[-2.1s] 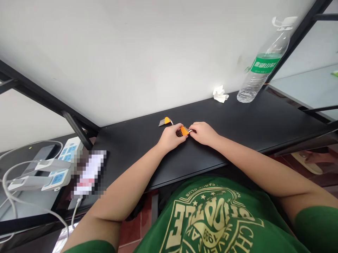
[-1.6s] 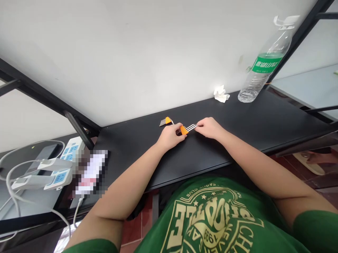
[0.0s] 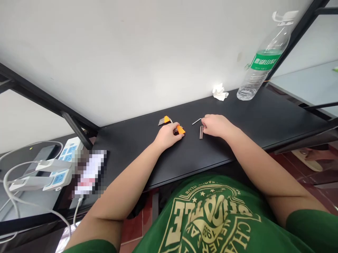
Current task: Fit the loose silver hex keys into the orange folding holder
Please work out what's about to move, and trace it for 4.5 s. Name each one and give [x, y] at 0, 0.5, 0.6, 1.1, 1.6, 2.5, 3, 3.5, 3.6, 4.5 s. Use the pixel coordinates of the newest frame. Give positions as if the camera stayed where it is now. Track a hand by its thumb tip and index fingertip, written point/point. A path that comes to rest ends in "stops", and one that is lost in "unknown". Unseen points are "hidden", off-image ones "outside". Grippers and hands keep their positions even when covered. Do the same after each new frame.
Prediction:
orange hex key holder: [181, 130] [181, 130] [181, 130] [181, 130] [185, 130] [192, 136] [190, 133] [186, 129] [184, 128] [183, 129]
bunch of large silver hex keys: [201, 130] [197, 125] [196, 124] [195, 125] hidden hidden hidden hidden [196, 126] [196, 126]
bunch of small silver hex keys: hidden hidden hidden hidden hidden hidden hidden [190, 124] [193, 119] [200, 120]
left hand: [183, 135]/[180, 132] [183, 135]/[181, 131] [183, 135]/[181, 132] [183, 135]/[181, 131] [187, 136]/[186, 126] [195, 143]/[195, 128] [193, 141]/[193, 127] [189, 135]/[188, 126] [186, 134]/[185, 124] [185, 135]/[184, 126]
right hand: [206, 128]/[207, 128] [205, 123]/[206, 126] [204, 124]/[207, 126] [203, 125]/[200, 124] [193, 127]/[190, 125] [192, 130]/[196, 135] [189, 128]/[192, 133] [192, 118]/[196, 125] [196, 111]/[201, 118] [203, 115]/[209, 120]

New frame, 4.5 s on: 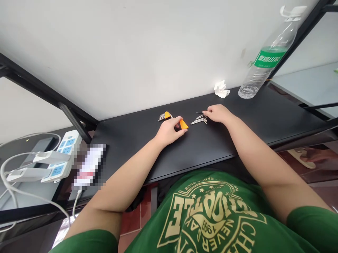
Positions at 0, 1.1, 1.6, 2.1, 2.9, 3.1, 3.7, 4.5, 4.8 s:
largest silver hex key: hidden hidden [191, 123] [191, 122] [187, 130] [185, 130] [187, 130] stops
right hand: [203, 112]/[209, 117] [204, 121]/[203, 122] [199, 122]/[197, 122] [198, 121]/[197, 123] [200, 120]/[199, 121] [206, 120]/[205, 123] [200, 126]/[199, 126] [197, 121]/[194, 124] [196, 122]/[192, 127]

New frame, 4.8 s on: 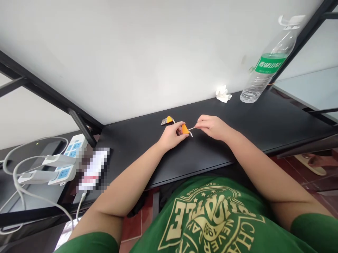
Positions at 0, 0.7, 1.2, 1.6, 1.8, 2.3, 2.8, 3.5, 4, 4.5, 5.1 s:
left hand: [188, 136]/[186, 126] [185, 135]/[185, 126] [185, 135]/[184, 126] [186, 136]/[186, 127] [187, 136]/[186, 127] [188, 137]/[188, 127] [187, 136]/[187, 127] [188, 137]/[188, 128] [188, 137]/[188, 128] [190, 139]/[190, 132] [189, 138]/[188, 128]
right hand: [198, 127]/[194, 132] [207, 123]/[205, 125] [200, 127]/[199, 129] [198, 126]/[193, 130] [199, 126]/[193, 130] [201, 123]/[199, 124] [208, 122]/[205, 123] [198, 130]/[197, 133] [198, 127]/[196, 132] [194, 132]/[190, 134] [208, 123]/[205, 123]

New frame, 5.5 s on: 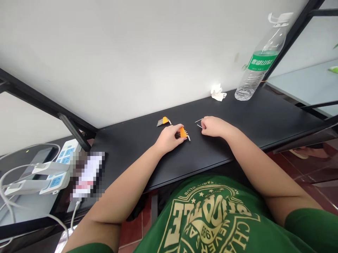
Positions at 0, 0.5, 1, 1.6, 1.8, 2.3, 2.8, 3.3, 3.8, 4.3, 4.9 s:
small silver hex key: [200, 126] [188, 130] hidden hidden hidden hidden hidden hidden hidden hidden hidden
thin silver hex key: hidden hidden hidden [199, 121] [198, 122] [198, 119] [188, 128] hidden hidden hidden hidden
thinnest silver hex key: hidden hidden hidden hidden hidden [199, 123] hidden hidden hidden [201, 124] [188, 126]
right hand: [204, 130]/[206, 130] [195, 131]/[194, 133] unknown

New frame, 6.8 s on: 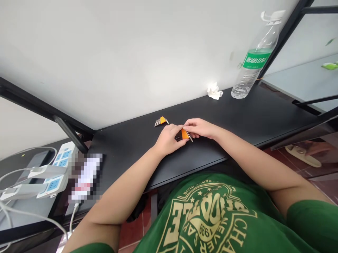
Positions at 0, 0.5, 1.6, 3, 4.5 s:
orange hex key holder: [185, 134] [180, 132] [179, 130] [173, 127] [183, 133]
bunch of large silver hex keys: hidden [184, 134] [185, 128] [190, 126] hidden
left hand: [187, 139]/[186, 129] [182, 137]/[181, 128] [182, 135]/[180, 127] [176, 131]/[173, 127] [187, 139]/[187, 129]
right hand: [182, 130]/[185, 132] [186, 136]/[185, 130] [189, 132]/[189, 131] [192, 116]/[196, 123] [184, 131]/[187, 134]

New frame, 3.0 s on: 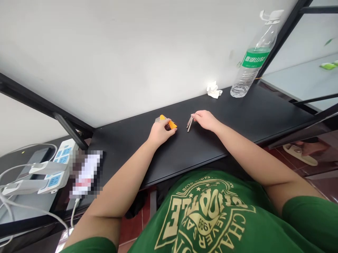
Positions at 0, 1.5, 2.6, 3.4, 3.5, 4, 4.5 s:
orange hex key holder: [172, 125] [182, 131] [176, 128] [177, 128] [177, 128] [177, 129] [174, 127]
left hand: [175, 129]/[173, 124] [186, 137]/[186, 126] [180, 133]/[177, 129] [180, 133]/[177, 130] [180, 133]/[177, 130] [180, 133]/[177, 131] [176, 131]/[176, 124]
right hand: [191, 114]/[195, 121] [183, 129]/[186, 132] [194, 117]/[199, 122] [196, 126]/[193, 123] [196, 125]/[193, 122] [195, 126]/[194, 126] [193, 124]/[192, 126]

